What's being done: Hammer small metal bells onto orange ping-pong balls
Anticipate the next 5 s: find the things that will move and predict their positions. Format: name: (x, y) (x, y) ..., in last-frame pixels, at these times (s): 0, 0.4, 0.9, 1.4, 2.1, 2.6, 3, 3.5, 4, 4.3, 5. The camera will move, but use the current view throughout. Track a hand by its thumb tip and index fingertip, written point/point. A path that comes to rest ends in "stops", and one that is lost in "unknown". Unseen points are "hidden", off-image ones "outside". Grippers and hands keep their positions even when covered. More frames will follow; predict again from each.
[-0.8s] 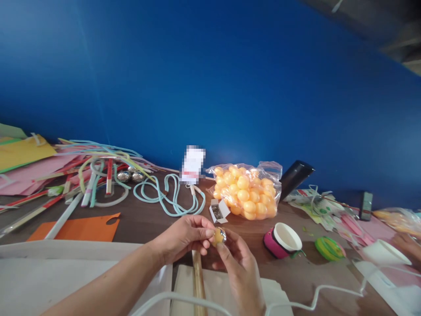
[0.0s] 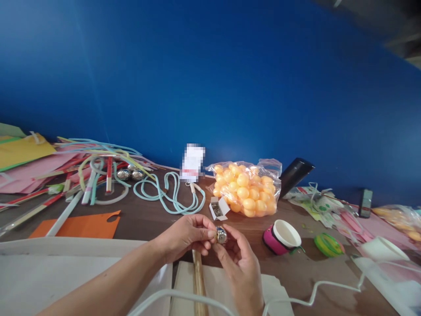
orange ping-pong ball with silver studs: (220, 236) (220, 236) (220, 236) (220, 237) (220, 238) (220, 240) (219, 241) (218, 237) (215, 235) (216, 236) (207, 221)
left hand: (217, 233)/(215, 234) (217, 233)/(214, 236) (216, 233)/(213, 235) (216, 235)/(213, 237) (216, 237)/(212, 238) (217, 240)/(212, 238) (216, 240)/(210, 238) (215, 234)/(208, 234) (215, 231)/(221, 234) (213, 224)/(215, 230) (202, 212)/(213, 213)
right hand: (218, 242)/(223, 227) (219, 243)/(224, 227) (220, 244)/(224, 226) (220, 244)/(224, 227) (220, 246)/(224, 229) (219, 248)/(223, 232) (218, 248)/(222, 232) (218, 244)/(221, 227) (219, 244)/(220, 226) (216, 244)/(219, 224) (197, 276)/(199, 247)

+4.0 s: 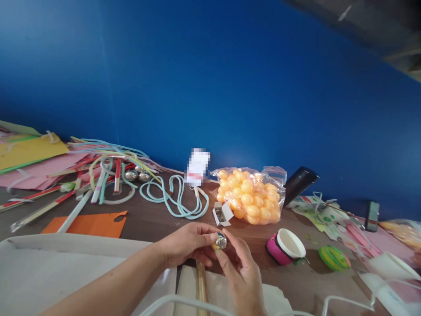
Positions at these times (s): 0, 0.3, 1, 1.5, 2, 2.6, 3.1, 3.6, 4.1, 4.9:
orange ping-pong ball with silver studs: (220, 241) (220, 241) (212, 225) (204, 217) (202, 214) (205, 214) stops
small hammer with wooden handle: (201, 280) (201, 280) (200, 271) (214, 256) (231, 248) stops
left hand: (220, 236)/(226, 240) (218, 229)/(219, 236) (208, 216)/(218, 218) (199, 207)/(212, 209) (198, 207)/(209, 206) (201, 210)/(208, 210) (201, 210)/(208, 208) (202, 210)/(208, 207) stops
right hand: (223, 250)/(224, 231) (221, 249)/(223, 230) (200, 281)/(202, 252) (213, 266)/(211, 268) (229, 253)/(227, 239) stops

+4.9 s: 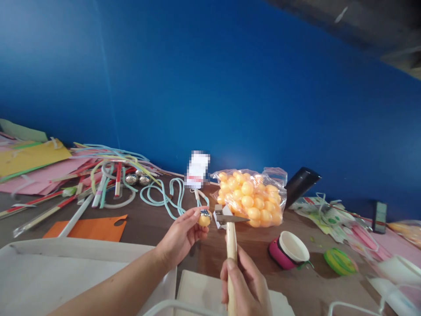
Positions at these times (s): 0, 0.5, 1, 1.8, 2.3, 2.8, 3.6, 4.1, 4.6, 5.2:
right hand: (227, 255)/(225, 243) (226, 257)/(221, 246) (224, 258)/(219, 248) (223, 258)/(217, 250) (223, 259)/(216, 251) (228, 255)/(225, 243) stops

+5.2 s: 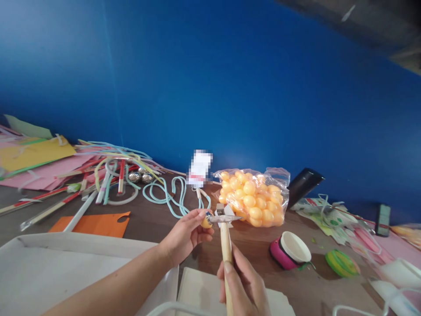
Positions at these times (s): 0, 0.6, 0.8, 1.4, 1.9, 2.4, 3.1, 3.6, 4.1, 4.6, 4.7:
orange ping-pong ball with silver studs: (207, 219) (206, 218) (205, 217) (201, 213) (198, 211) (199, 212) (226, 245) (235, 246) (229, 249) (227, 246) (229, 244)
small hammer with wooden handle: (226, 250) (227, 251) (231, 250) (224, 253) (214, 266) (210, 273) (211, 281) stops
left hand: (206, 213)/(210, 213) (204, 212)/(209, 211) (203, 210)/(209, 210) (198, 207)/(204, 208) (197, 205)/(201, 208) (197, 206)/(201, 208) (227, 240)/(230, 236) (209, 212)/(211, 210) (193, 228)/(194, 228) (201, 224)/(202, 228) (209, 226)/(208, 229)
right hand: (228, 259)/(226, 241) (227, 258)/(223, 242) (231, 256)/(229, 239) (223, 258)/(216, 249) (215, 269)/(212, 250) (212, 269)/(209, 260) (232, 252)/(231, 233) (237, 250)/(237, 238) (234, 251)/(230, 240) (231, 250)/(234, 233) (233, 249)/(235, 233)

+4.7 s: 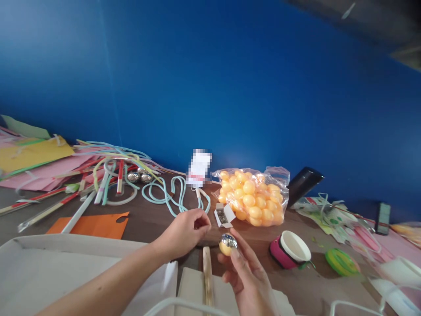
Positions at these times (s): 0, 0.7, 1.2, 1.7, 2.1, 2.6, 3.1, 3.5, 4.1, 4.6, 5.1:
left hand: (208, 226)/(208, 229) (226, 243)/(224, 242) (226, 242)/(224, 246) (226, 242)/(222, 244) (224, 243)/(221, 244) (224, 244)/(220, 246) (226, 245)/(221, 247) stops

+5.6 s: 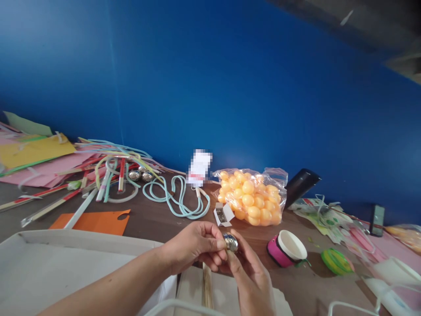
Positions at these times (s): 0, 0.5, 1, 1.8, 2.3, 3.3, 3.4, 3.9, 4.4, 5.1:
left hand: (228, 242)/(222, 244) (226, 241)/(222, 244) (225, 242)/(221, 245) (226, 242)/(221, 244) (226, 242)/(221, 244) (228, 244)/(220, 245) (228, 243)/(219, 245) (224, 242)/(217, 243) (228, 252)/(222, 236) (228, 253)/(230, 238)

